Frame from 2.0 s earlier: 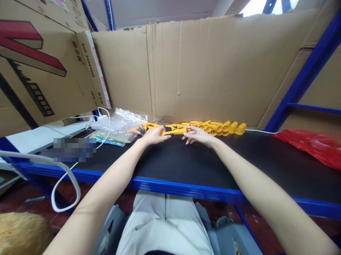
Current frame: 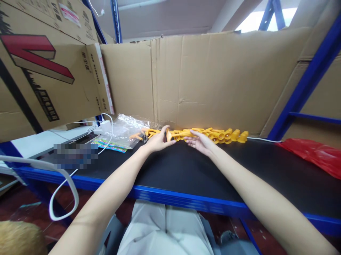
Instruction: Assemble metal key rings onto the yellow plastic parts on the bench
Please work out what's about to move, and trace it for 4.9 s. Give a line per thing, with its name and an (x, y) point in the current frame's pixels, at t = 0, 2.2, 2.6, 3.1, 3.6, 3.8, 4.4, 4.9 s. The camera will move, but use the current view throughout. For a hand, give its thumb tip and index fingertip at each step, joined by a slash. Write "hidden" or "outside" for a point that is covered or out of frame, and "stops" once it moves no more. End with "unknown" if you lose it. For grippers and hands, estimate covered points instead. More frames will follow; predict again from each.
yellow T-handle corkscrew: hidden hidden hidden hidden hidden hidden (160, 134) (168, 140)
yellow plastic corkscrew sleeve: hidden hidden (238, 140) (238, 145) (223, 147) (210, 147) (195, 146) (192, 145)
left hand: (174, 142)/(170, 130) (170, 145)/(170, 145) (156, 136)/(159, 135) unknown
right hand: (191, 131)/(188, 133) (230, 124)/(235, 129) (239, 131)/(242, 134) (238, 136)/(238, 138) (219, 140)/(222, 142) (209, 143)/(210, 144) (195, 144)/(195, 141) (190, 150)/(194, 148)

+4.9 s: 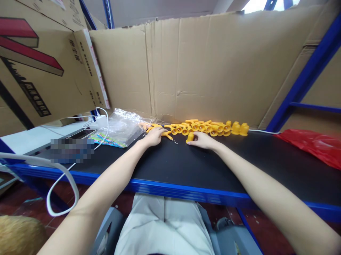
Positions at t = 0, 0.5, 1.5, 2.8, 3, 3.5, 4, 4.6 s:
yellow plastic corkscrew sleeve: (190, 138) (190, 139) (183, 137) stops
left hand: (161, 136)/(169, 132) (161, 140)/(163, 139) (166, 139)/(167, 136) (167, 138)/(168, 133) (168, 138)/(168, 133) (171, 138)/(168, 133) stops
right hand: (188, 143)/(192, 141) (192, 142)/(194, 138) (186, 137)/(187, 137) (186, 136)/(187, 135) (186, 137)/(187, 136) (187, 138)/(187, 133) (187, 133)/(189, 139) (187, 136)/(187, 137)

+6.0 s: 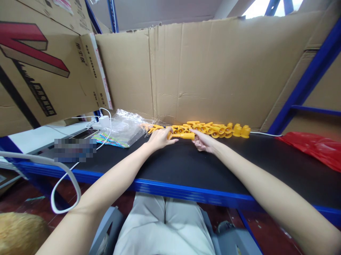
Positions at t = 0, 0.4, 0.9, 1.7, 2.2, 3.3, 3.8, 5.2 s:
yellow T-handle corkscrew: (173, 136) (174, 133) (196, 118) (187, 119) (192, 122) hidden hidden hidden
yellow plastic corkscrew sleeve: (187, 136) (190, 131) (200, 124) (192, 125) hidden hidden hidden hidden
yellow T-handle corkscrew: hidden hidden hidden hidden hidden (163, 134) (167, 141) (164, 142)
left hand: (177, 140)/(172, 133) (178, 141)/(175, 125) (151, 134)/(148, 128) (151, 131)/(146, 129) (154, 133)/(154, 132) (162, 122)/(159, 126) (166, 127)/(160, 133) (170, 133)/(166, 138)
right hand: (190, 129)/(194, 140) (194, 126)/(194, 130) (200, 123)/(202, 121) (189, 125)/(192, 123) (186, 127)/(189, 125) (216, 130)/(212, 129) (211, 134)/(208, 134) (237, 133)/(236, 130)

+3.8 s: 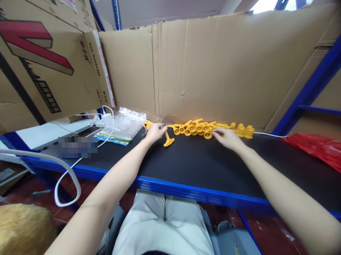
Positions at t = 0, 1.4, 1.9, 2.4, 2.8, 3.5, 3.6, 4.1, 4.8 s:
yellow T-handle corkscrew: (168, 140) (166, 142) (165, 142) (166, 140) (168, 139) (171, 137) (171, 136) stops
yellow plastic corkscrew sleeve: hidden (240, 131) (224, 134) (207, 137) (192, 139) (187, 136) stops
left hand: (168, 127)/(162, 132) (171, 132)/(167, 137) (167, 138)/(164, 136) (165, 142)/(162, 140) (166, 140)/(164, 139) (171, 138)/(170, 136) (171, 137)/(169, 135) (171, 138)/(170, 133) (174, 137)/(170, 132)
right hand: (213, 134)/(210, 134) (240, 134)/(239, 130) unknown

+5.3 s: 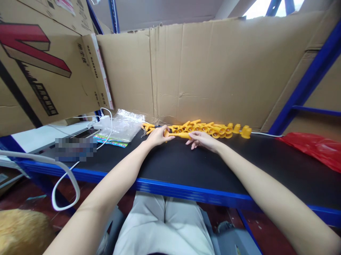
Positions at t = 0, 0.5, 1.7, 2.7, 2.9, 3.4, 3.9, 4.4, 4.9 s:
yellow T-handle corkscrew: (170, 135) (170, 134) (170, 134) (171, 134) (170, 134) (171, 134) (171, 133) (172, 135) (179, 121)
yellow plastic corkscrew sleeve: (185, 135) (185, 134) (185, 134) (185, 134) (185, 134) (186, 135) (186, 133) (187, 136) (196, 122)
left hand: (174, 138)/(169, 132) (175, 138)/(169, 131) (175, 137)/(170, 131) (175, 139)/(170, 132) (176, 139)/(170, 131) (177, 139)/(170, 131) (177, 139)/(170, 130) (178, 140)/(171, 132) (177, 134)/(174, 120)
right hand: (188, 134)/(188, 136) (188, 131)/(188, 136) (189, 134)/(188, 135) (188, 137)/(188, 135) (188, 132)/(188, 138) (189, 130)/(187, 139) (189, 129)/(187, 136) (189, 130)/(191, 138) (198, 117)/(196, 121)

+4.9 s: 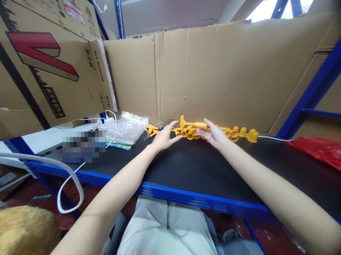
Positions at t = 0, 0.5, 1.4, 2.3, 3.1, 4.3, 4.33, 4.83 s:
yellow T-handle corkscrew: (183, 124) (194, 117) hidden hidden hidden hidden hidden hidden
left hand: (181, 138)/(178, 124) (154, 138)/(155, 133) (157, 137)/(156, 135) (153, 123)/(154, 123) (168, 141)/(166, 140) stops
right hand: (203, 120)/(200, 124) (193, 127)/(197, 125) (207, 128)/(208, 124) (205, 136)/(204, 132) (204, 135)/(203, 134) (194, 144)/(189, 141) (194, 143)/(190, 140) unknown

